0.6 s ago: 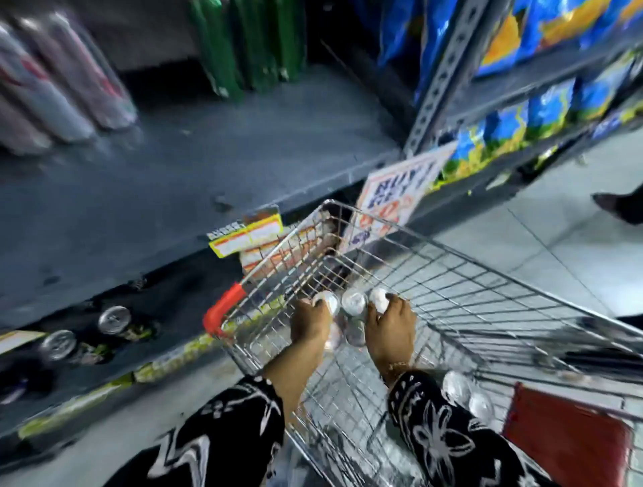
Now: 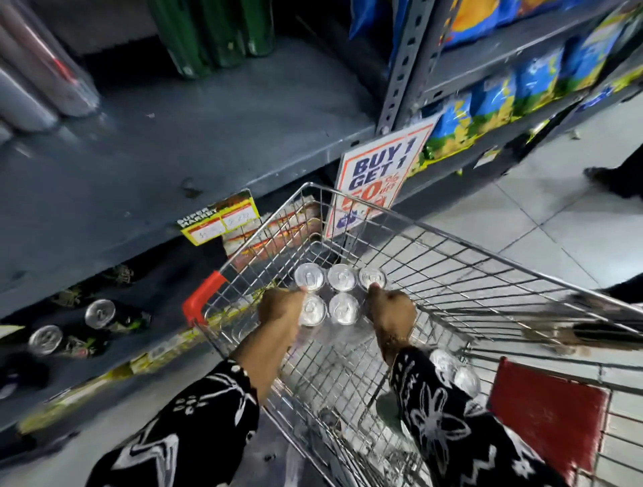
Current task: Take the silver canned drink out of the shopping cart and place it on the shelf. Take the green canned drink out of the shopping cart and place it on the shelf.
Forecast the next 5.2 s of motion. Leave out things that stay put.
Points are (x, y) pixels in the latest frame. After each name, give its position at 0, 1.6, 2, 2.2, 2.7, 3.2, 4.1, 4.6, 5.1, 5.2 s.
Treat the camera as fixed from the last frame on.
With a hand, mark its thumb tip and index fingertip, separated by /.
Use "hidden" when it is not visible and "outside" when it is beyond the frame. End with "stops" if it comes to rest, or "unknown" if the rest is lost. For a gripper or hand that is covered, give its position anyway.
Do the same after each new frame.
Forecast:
six-pack of silver cans: (339, 298) (44, 176) stops
six-pack of green cans: (449, 377) hidden hidden (422, 397) (409, 374) (240, 85) (174, 59) (244, 48) (257, 55) (257, 59)
left hand: (304, 288)/(300, 299) (192, 261)/(207, 249) unknown
right hand: (375, 282)/(369, 303) (325, 242)/(323, 264) unknown

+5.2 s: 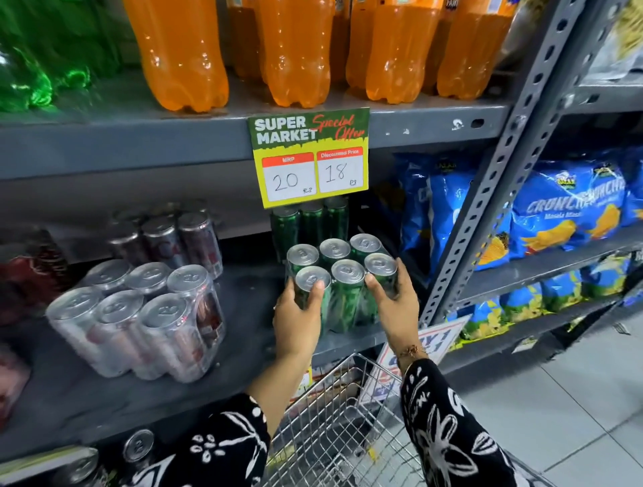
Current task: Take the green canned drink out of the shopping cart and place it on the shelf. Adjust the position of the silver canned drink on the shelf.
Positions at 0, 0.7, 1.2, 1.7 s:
six-pack of silver cans: (141, 319) (135, 315) (152, 326) (156, 328)
left hand: (322, 278)/(300, 272) (83, 305)/(88, 325) (103, 323)/(83, 342) (110, 324)/(86, 347)
right hand: (364, 277)/(390, 260) (142, 336)/(186, 292) (178, 326)/(205, 287) (186, 327)/(210, 288)

